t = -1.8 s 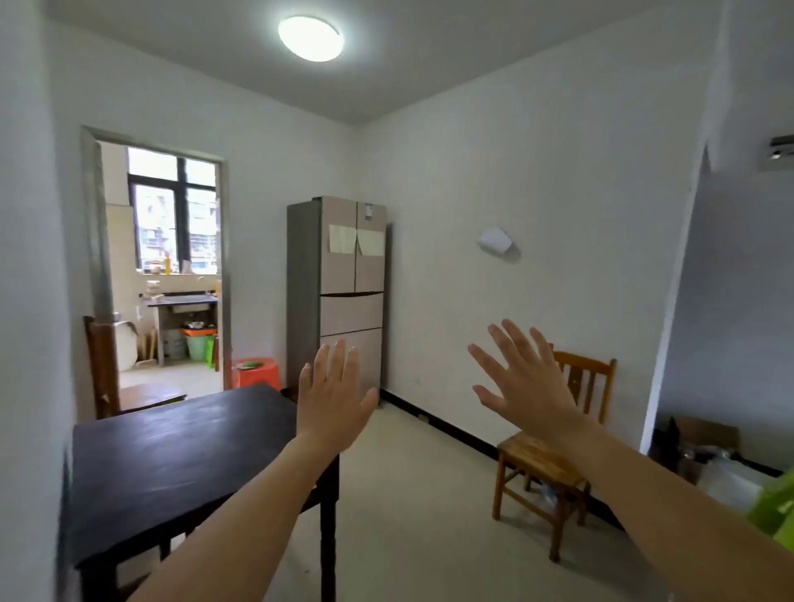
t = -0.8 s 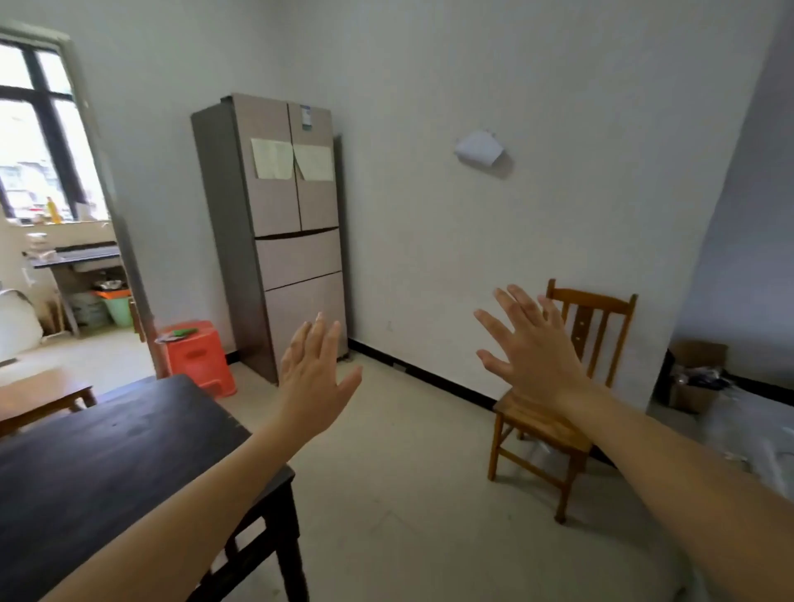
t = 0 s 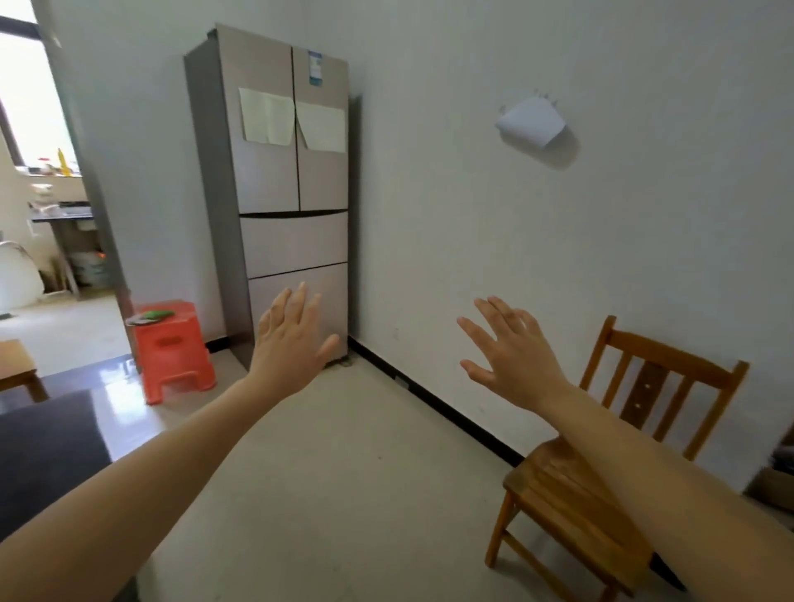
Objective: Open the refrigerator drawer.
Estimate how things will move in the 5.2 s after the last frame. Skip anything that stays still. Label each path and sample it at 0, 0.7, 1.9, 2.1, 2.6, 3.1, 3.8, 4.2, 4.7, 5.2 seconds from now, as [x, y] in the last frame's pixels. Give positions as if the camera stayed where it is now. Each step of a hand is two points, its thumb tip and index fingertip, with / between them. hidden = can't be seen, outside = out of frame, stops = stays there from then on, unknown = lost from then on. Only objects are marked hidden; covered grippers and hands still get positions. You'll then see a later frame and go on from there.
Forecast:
middle refrigerator door: [295, 243] [295, 243] [295, 243] [295, 243] [295, 243] [295, 243] [303, 248] [304, 249] [321, 251] [341, 254]
left hand: [333, 332]/[314, 288] [363, 264]/[351, 243] [264, 231]/[258, 227] [262, 218]/[253, 219] [233, 225]/[225, 221] [248, 230]/[238, 225] [253, 228]/[246, 224] [271, 232]/[261, 235] [304, 230]/[292, 224] [340, 225]/[338, 221]
right hand: [465, 358]/[467, 319] [435, 274]/[436, 256] [324, 239]/[318, 223] [312, 233]/[307, 218] [281, 229]/[280, 224] [269, 226]/[266, 217] [266, 230]/[266, 222] [281, 235]/[281, 222] [313, 239]/[310, 225] [351, 237]/[346, 233]

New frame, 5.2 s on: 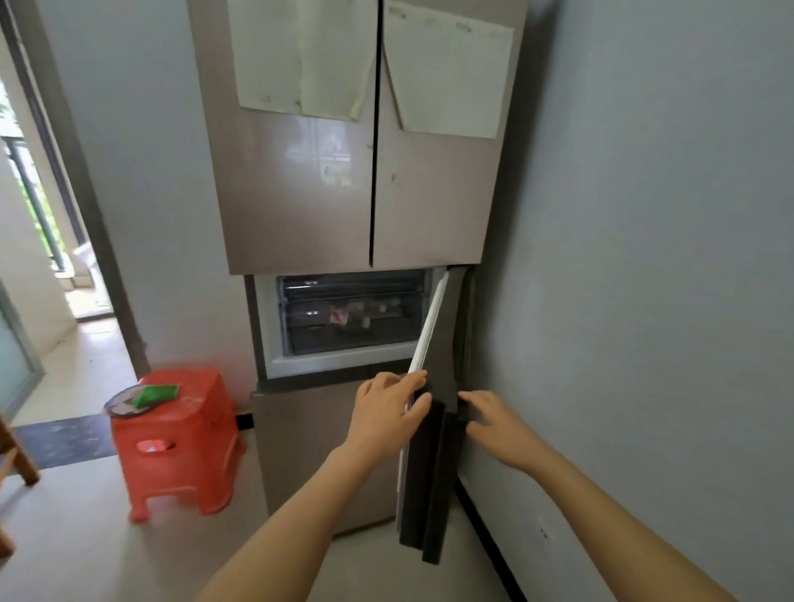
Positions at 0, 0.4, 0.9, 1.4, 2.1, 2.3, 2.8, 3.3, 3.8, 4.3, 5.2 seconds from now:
middle refrigerator door: [437, 403] [481, 403] [502, 389] [509, 384] [526, 371] stops
left hand: [427, 388]/[429, 364] [495, 382]/[501, 380] [607, 434]/[594, 399] [518, 430]/[487, 396] [478, 418]/[441, 380] [434, 443]/[393, 404] [294, 479]/[249, 451] [238, 458]/[226, 460] [309, 378]/[300, 382] [321, 347]/[322, 351] [323, 311]/[329, 307]
right hand: [462, 422]/[451, 391] [524, 422]/[533, 407] [628, 421]/[621, 404] [698, 409]/[685, 390] [626, 450]/[616, 406] [587, 455]/[573, 412] [472, 474]/[455, 433] [409, 473]/[402, 438] [406, 394]/[400, 371] [379, 330]/[376, 322] [383, 302]/[375, 305]

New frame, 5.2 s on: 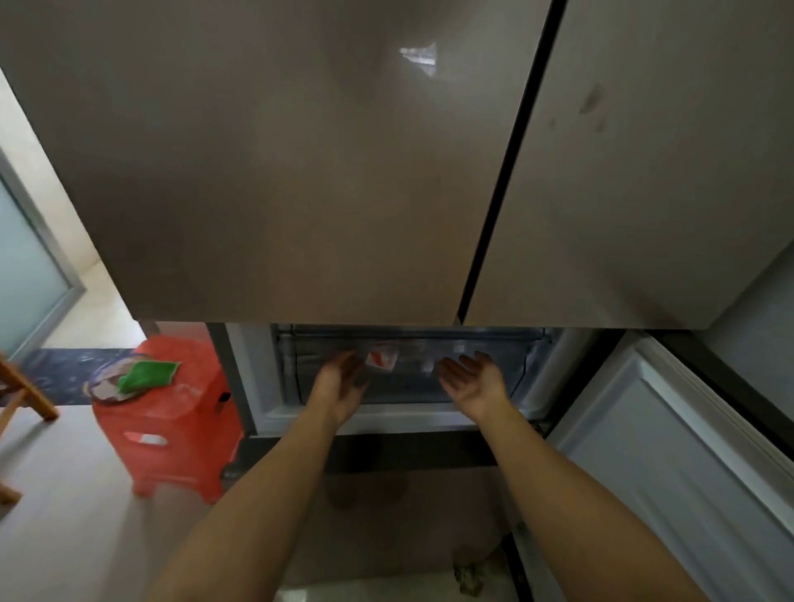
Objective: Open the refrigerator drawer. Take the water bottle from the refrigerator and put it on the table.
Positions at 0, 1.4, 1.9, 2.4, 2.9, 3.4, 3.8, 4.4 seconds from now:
clear plastic refrigerator drawer: [412, 367] [416, 374] [425, 401] [440, 451] [438, 508] [439, 502] stops
left hand: [353, 354]/[364, 350] [346, 353]/[351, 347] [347, 375]/[348, 395] [349, 439]/[350, 452] [333, 501]/[345, 526] [332, 502]/[348, 534] [321, 560]/[323, 572] [317, 487]/[306, 454]
right hand: [465, 352]/[449, 356] [470, 342]/[461, 352] [482, 386]/[468, 387] [500, 446]/[493, 454] [512, 517]/[499, 520] [511, 521]/[494, 517] [547, 557]/[534, 558] [507, 483]/[519, 502]

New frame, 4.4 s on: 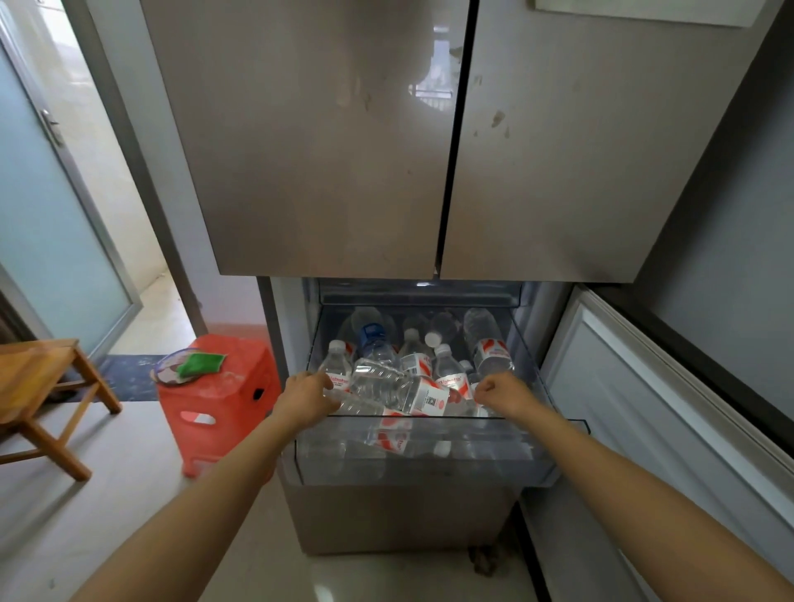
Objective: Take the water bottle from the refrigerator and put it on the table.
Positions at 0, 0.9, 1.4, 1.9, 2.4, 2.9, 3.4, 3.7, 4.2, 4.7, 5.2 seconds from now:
water bottle with red-and-white label: [409, 392] [431, 376] [489, 367] [482, 362] [518, 376] [495, 365] [520, 382] [493, 389] [490, 384] [515, 387] [520, 384]
water bottle with red-and-white label: [385, 428] [385, 428] [385, 428] [393, 427] [398, 420] [386, 361] [420, 372] [430, 386] [408, 391] [407, 394] [402, 360]
left hand: [338, 397]/[330, 380] [352, 417]/[361, 387] [350, 410]/[371, 372] [382, 419]/[403, 400] [394, 424]/[408, 409] [394, 366]/[394, 319] [425, 378]/[421, 331] [433, 402]/[438, 341] [417, 391]/[407, 352] [430, 384]/[411, 352] [425, 344]/[403, 311]
right hand: [478, 397]/[484, 405] [491, 387]/[492, 383] [516, 337]/[514, 323] [501, 322]/[512, 318] [503, 349]/[524, 343] [491, 325]/[507, 322] [510, 358]/[524, 342] [484, 372]/[490, 347] [474, 368]/[483, 343] [503, 363]/[510, 338] [513, 358]/[518, 336]

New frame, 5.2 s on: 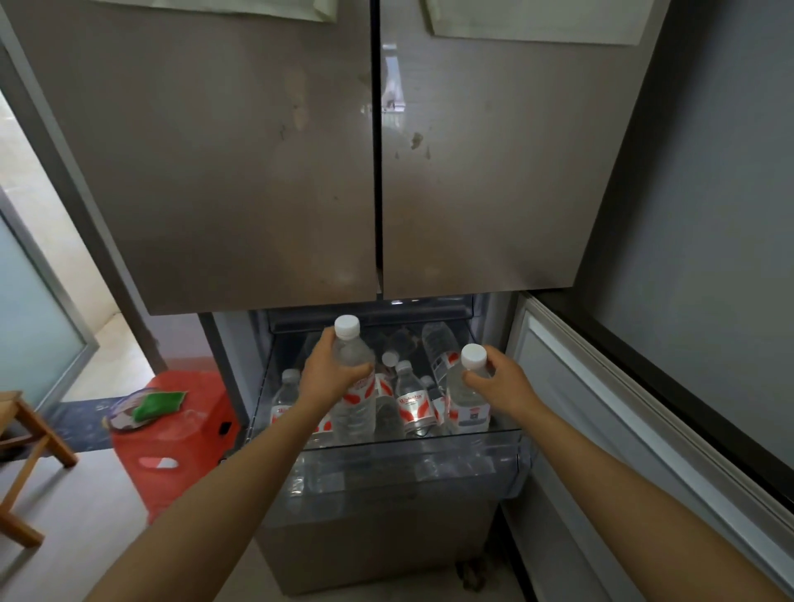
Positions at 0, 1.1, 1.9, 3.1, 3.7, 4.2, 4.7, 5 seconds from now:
water bottle with red-and-white label: [468, 400] [423, 486] outside hidden hidden hidden hidden hidden
water bottle with red-and-white label: [352, 385] [248, 489] hidden hidden hidden hidden hidden hidden
left hand: [372, 367]/[349, 335] [285, 444]/[260, 376] unknown
right hand: [461, 373]/[465, 350] [418, 410]/[422, 383] outside unknown

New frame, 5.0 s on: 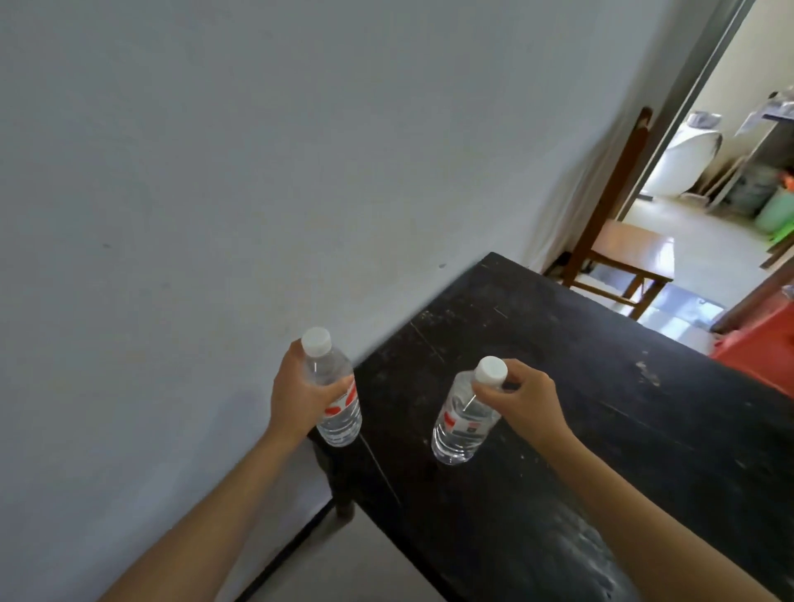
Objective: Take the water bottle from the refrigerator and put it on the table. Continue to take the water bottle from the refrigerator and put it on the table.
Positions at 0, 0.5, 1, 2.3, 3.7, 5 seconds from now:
water bottle with red-and-white label: [468, 415] [408, 380] [380, 350] [380, 329] hidden hidden
water bottle with red-and-white label: [333, 390] [308, 380] [318, 373] [343, 370] hidden hidden
left hand: [356, 376]/[324, 345] [330, 371]/[304, 344] [341, 364]/[314, 340] [356, 397]/[318, 353] unknown
right hand: [473, 383]/[480, 366] [406, 351]/[415, 335] [377, 321]/[388, 315] [436, 338]/[462, 320] unknown

